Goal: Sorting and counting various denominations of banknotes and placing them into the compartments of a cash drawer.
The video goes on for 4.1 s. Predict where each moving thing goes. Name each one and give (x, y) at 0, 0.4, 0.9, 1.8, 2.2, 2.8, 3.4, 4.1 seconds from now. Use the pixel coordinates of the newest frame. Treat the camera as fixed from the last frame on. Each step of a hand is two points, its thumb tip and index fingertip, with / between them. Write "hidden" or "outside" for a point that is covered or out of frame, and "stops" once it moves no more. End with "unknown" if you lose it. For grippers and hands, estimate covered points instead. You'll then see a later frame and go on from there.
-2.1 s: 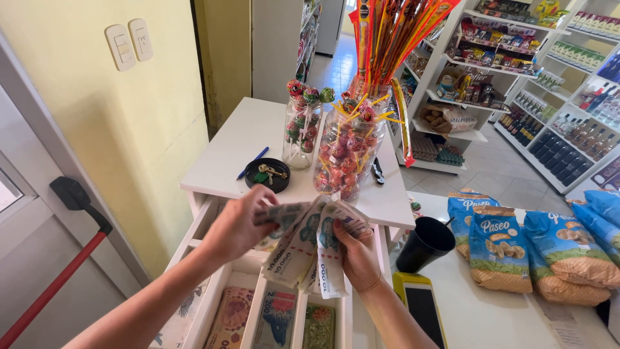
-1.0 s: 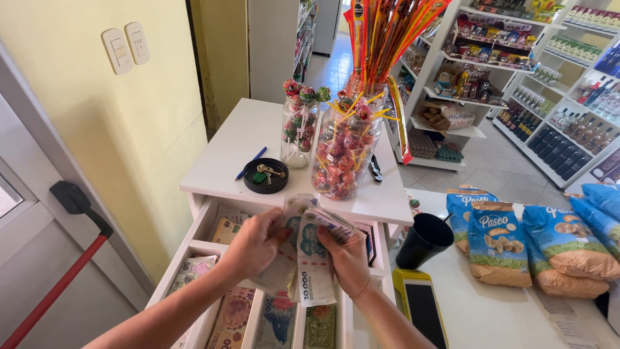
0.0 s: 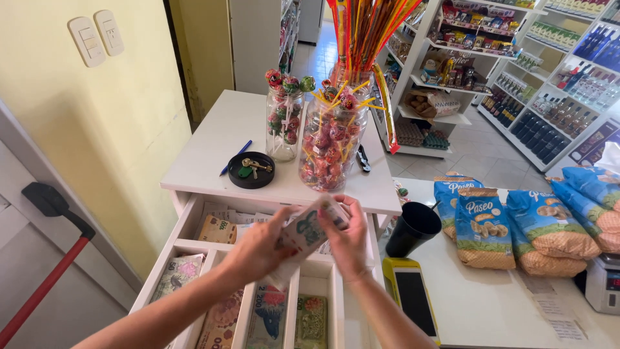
stack of banknotes: (306, 235) (324, 249) (321, 252) (321, 248) (319, 249) (330, 259) (300, 229) (278, 219)
left hand: (293, 252)/(299, 213) (299, 248)/(307, 222) (300, 252)/(307, 228) (294, 252)/(300, 241) (302, 253)/(303, 229) (316, 261)/(328, 243) (285, 226)/(300, 199) (260, 221)/(276, 200)
right hand: (317, 215)/(330, 201) (348, 260)/(349, 234) (351, 266)/(348, 240) (349, 266)/(345, 245) (342, 262)/(344, 247) (341, 265)/(346, 244) (316, 232)/(336, 187) (295, 222)/(291, 206)

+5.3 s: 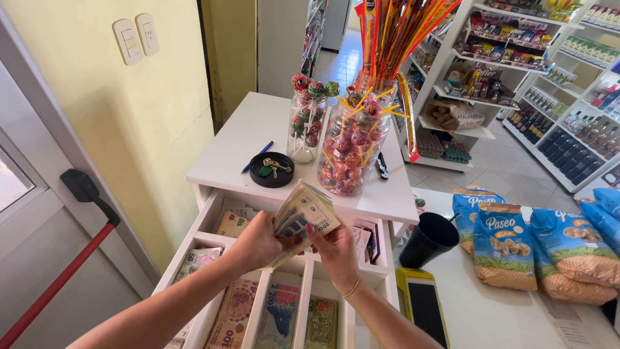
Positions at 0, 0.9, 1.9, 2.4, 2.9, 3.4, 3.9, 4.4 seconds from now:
left hand: (305, 242)/(301, 242) (286, 210)/(284, 214) (297, 232)/(293, 216) (287, 218)/(284, 214) (305, 228)/(297, 215) (299, 226)/(292, 217) (293, 209)/(291, 215) (303, 232)/(294, 212)
right hand: (307, 229)/(311, 216) (316, 224)/(310, 218) (310, 231)/(303, 220) (322, 223)/(316, 210) (322, 225)/(316, 214) stops

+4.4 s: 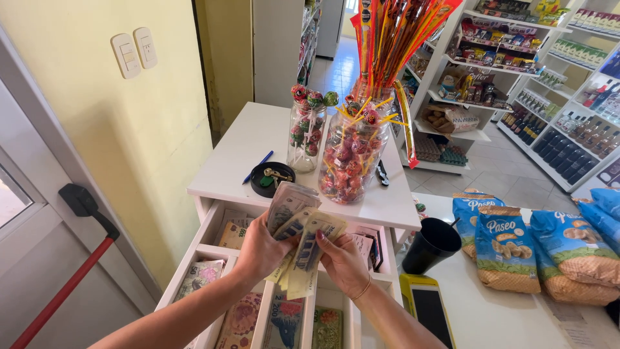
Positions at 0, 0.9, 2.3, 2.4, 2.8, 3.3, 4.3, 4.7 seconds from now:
left hand: (305, 241)/(295, 222) (308, 235)/(297, 219) (289, 218)/(289, 226) (290, 226)/(290, 226) (293, 221)/(290, 228) (293, 222)/(288, 231) (298, 221)/(291, 221) (302, 228)/(294, 221)
right hand: (320, 236)/(311, 226) (322, 235)/(315, 223) (324, 233)/(320, 218) (321, 235)/(316, 222) (323, 234)/(319, 221) (326, 229)/(323, 217) (325, 230)/(323, 215) (321, 235)/(315, 223)

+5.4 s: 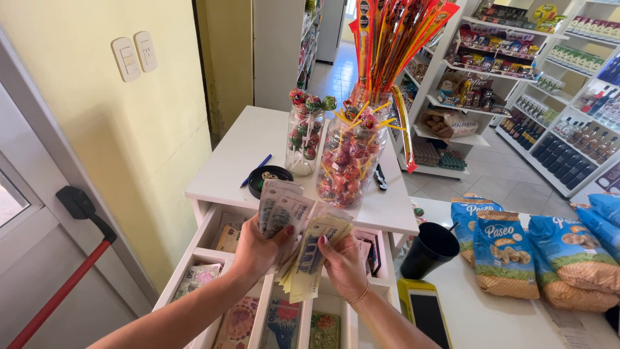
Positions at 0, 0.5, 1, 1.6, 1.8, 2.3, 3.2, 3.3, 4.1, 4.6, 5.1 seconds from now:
stack of banknotes: (301, 235) (303, 239) (302, 241) (302, 237) (302, 240) (303, 239) (302, 240) (302, 238) (302, 242) (302, 245) (300, 248)
left hand: (293, 229)/(290, 224) (305, 246)/(297, 231) (305, 244)/(297, 232) (291, 230)/(289, 238) (298, 236)/(295, 232) (292, 233)/(290, 233) (294, 232)/(291, 229) (297, 234)/(293, 229) (298, 238)/(295, 230) (294, 236)/(292, 229) (294, 235)/(288, 226)
right hand: (321, 242)/(320, 225) (316, 240)/(310, 226) (315, 241)/(309, 228) (319, 240)/(315, 225) (315, 242)/(310, 229) (316, 242)/(313, 225) (316, 241)/(310, 229) (318, 240)/(312, 228) (316, 241)/(310, 228) (317, 243)/(309, 229) (314, 244)/(306, 233)

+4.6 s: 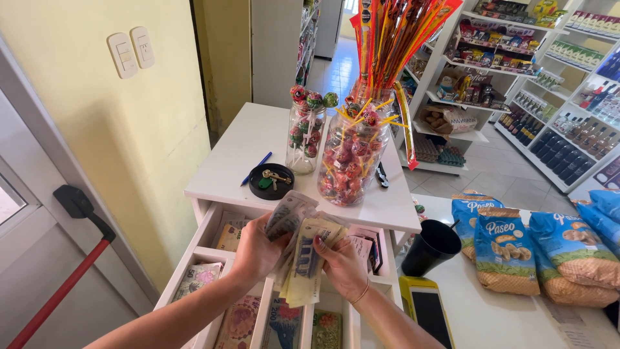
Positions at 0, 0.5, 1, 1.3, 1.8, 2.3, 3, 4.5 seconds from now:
left hand: (295, 235)/(292, 229) (295, 234)/(289, 225) (288, 215)/(276, 244) (302, 235)/(296, 263) (306, 275)/(313, 261) (288, 271)/(287, 231) (290, 258)/(289, 233) (293, 242)/(306, 224)
right hand: (318, 242)/(310, 228) (316, 244)/(307, 232) (321, 237)/(316, 222) (321, 240)/(320, 224) (322, 241)/(323, 217) (298, 251)/(314, 218) (321, 264)/(320, 234) (327, 252)/(335, 225)

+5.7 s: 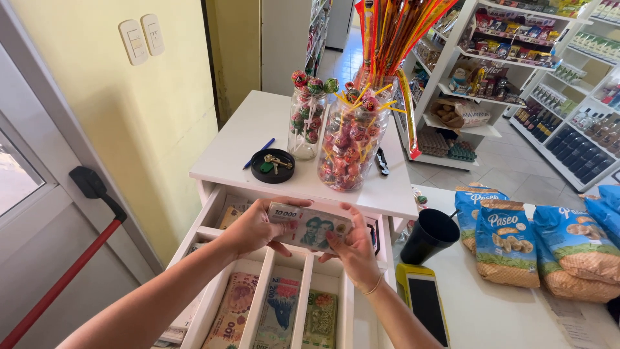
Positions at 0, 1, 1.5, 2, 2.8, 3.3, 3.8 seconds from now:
stack of banknotes: (308, 228) (325, 247) (302, 208) (259, 172) (287, 199) (292, 214) (293, 254)
thin rubber band: hidden hidden hidden hidden (313, 211) (328, 213) hidden
left hand: (295, 226)/(312, 209) (315, 254)/(330, 237) (275, 211)/(287, 198) (246, 198)/(254, 182) (275, 202)/(295, 229) (287, 215)/(295, 241) (299, 262)/(304, 258)
right hand: (329, 236)/(339, 209) (340, 166)/(323, 170) (309, 157)/(291, 163) (267, 218)/(256, 212) (280, 227)/(281, 189) (292, 243)/(289, 194) (291, 270)/(281, 215)

